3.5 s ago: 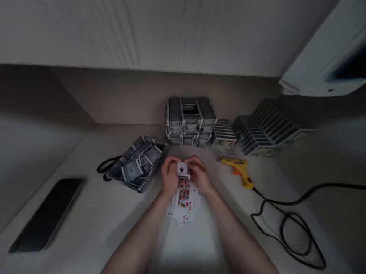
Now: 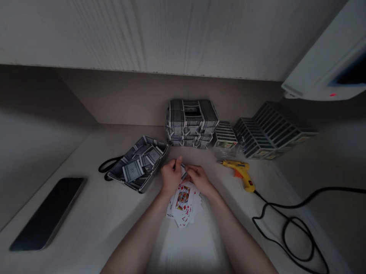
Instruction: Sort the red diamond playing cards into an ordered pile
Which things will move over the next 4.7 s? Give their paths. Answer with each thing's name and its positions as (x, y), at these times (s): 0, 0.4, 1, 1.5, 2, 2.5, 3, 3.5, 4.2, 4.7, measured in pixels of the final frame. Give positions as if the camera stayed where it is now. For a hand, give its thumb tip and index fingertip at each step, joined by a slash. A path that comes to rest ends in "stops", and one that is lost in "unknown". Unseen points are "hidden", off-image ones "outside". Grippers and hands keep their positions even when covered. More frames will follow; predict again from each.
folded gray-backed playing cards: (184, 170) (184, 171) (185, 172) (186, 170) (188, 189) (185, 189) (184, 192) (194, 195) (195, 200) (196, 190)
left hand: (182, 159)/(179, 172) (182, 160)/(180, 171) (183, 161)/(181, 169) (184, 163)/(184, 165) (188, 189)/(182, 189) (181, 199)/(182, 196) (179, 199)/(181, 190) (187, 215)/(198, 209) (189, 223)/(199, 217) (188, 216)/(201, 207)
right hand: (184, 168)/(184, 175) (184, 168)/(185, 176) (184, 165)/(182, 172) (188, 162)/(187, 170) (195, 185)/(188, 184) (191, 201)/(181, 192) (190, 200)/(181, 193) (204, 199)/(193, 189) (202, 203)/(192, 196) (199, 193)/(199, 188)

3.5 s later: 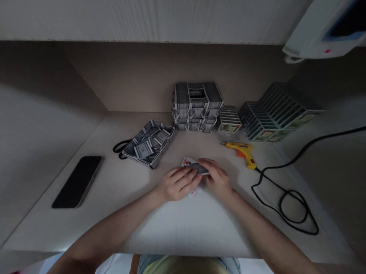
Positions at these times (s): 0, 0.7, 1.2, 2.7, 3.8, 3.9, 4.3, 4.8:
folded gray-backed playing cards: (198, 169) (200, 172) (200, 165) (200, 161) (200, 165) (201, 164) (204, 163) (205, 163)
right hand: (208, 174)/(197, 164) (205, 176)/(197, 168) (202, 168)/(203, 164) (205, 170)/(199, 156) (206, 164)/(202, 162) (209, 162)/(205, 160) (208, 161)/(212, 160) (214, 159)/(211, 160)

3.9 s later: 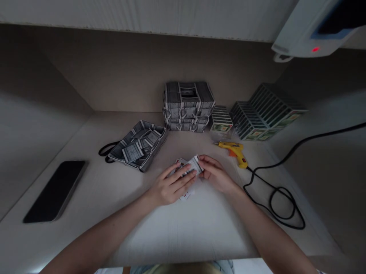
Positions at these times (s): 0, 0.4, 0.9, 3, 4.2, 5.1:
folded gray-backed playing cards: (193, 166) (196, 165) (197, 165) (194, 171) (191, 172) (189, 172)
left hand: (187, 186)/(196, 181) (186, 186)/(196, 179) (185, 187)/(196, 180) (186, 184)/(188, 170) (189, 186)/(189, 170) (182, 185)/(189, 183)
right hand: (201, 164)/(198, 162) (201, 163)/(204, 161) (206, 161)/(203, 161) (199, 173)/(191, 157) (191, 189)/(194, 166) (190, 185)/(192, 165)

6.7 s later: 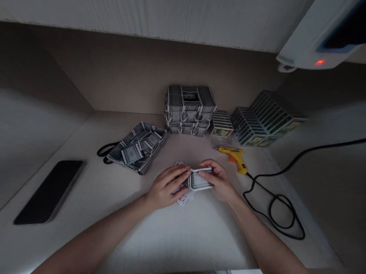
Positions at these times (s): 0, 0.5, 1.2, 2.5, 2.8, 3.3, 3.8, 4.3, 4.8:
folded gray-backed playing cards: (199, 179) (199, 180) (194, 184) (192, 180) (192, 179) (188, 176) (189, 180) (189, 178) (191, 183)
left hand: (186, 189)/(191, 174) (186, 190)/(191, 174) (186, 194)/(193, 183) (185, 191)/(191, 181) (186, 193)/(189, 182) (186, 187)/(189, 171) (186, 189)/(191, 172) (185, 186)/(194, 182) (189, 191)/(194, 177)
right hand: (200, 174)/(202, 167) (198, 176)/(199, 172) (193, 180)/(191, 176) (192, 179)/(189, 177) (192, 179)/(198, 178) (195, 179)/(201, 180) (195, 182)/(195, 179) (196, 172)/(186, 170) (196, 176)/(187, 178)

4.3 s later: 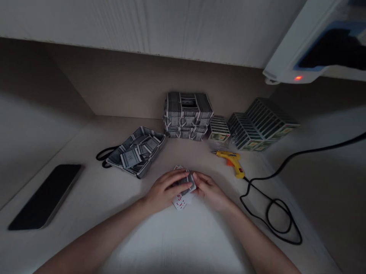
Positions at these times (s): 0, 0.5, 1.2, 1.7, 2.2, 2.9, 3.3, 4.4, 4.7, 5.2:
left hand: (183, 190)/(192, 186) (187, 195)/(192, 181) (186, 199)/(188, 178) (185, 194)/(188, 173) (184, 193)/(187, 174) (184, 190)/(187, 171) (186, 192)/(188, 172) (181, 190)/(179, 166) (177, 184)/(179, 171) (180, 187)/(182, 177)
right hand: (194, 175)/(184, 174) (194, 179)/(184, 182) (192, 182)/(184, 175) (190, 180)/(183, 184) (189, 181)/(188, 190) (186, 187)/(182, 177) (186, 185)/(183, 187) (191, 179)/(188, 187) (190, 180)/(186, 188) (187, 179)/(186, 188)

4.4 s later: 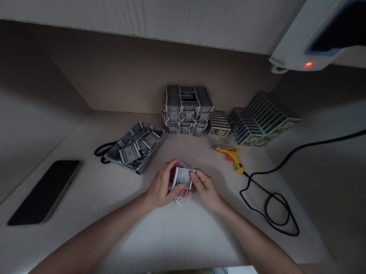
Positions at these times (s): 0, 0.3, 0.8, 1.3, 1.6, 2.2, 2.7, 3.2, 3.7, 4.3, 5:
folded gray-backed playing cards: (182, 178) (182, 177) (185, 181) (183, 184) (182, 182) (145, 152) (135, 155) stops
king of diamonds card: hidden hidden hidden hidden hidden (175, 174) (175, 174) (177, 171) (181, 170) (189, 169) (190, 161)
left hand: (181, 186)/(178, 162) (177, 180)/(179, 166) (180, 183)/(182, 172) (176, 181)/(177, 180) (177, 181)/(175, 183) (140, 153)/(139, 145) (166, 165)/(169, 153) (177, 179)/(182, 166) (181, 180)/(182, 162) (185, 182)/(188, 168) (185, 182)/(176, 158)
right hand: (191, 175)/(188, 182) (190, 175)/(186, 183) (187, 175)/(186, 183) (184, 183)/(181, 180) (188, 180)/(184, 178) (201, 161)/(196, 164) (193, 160)/(194, 162) (199, 156)/(196, 159) (204, 156)/(202, 156) (201, 154)/(200, 163) (198, 158)/(201, 160)

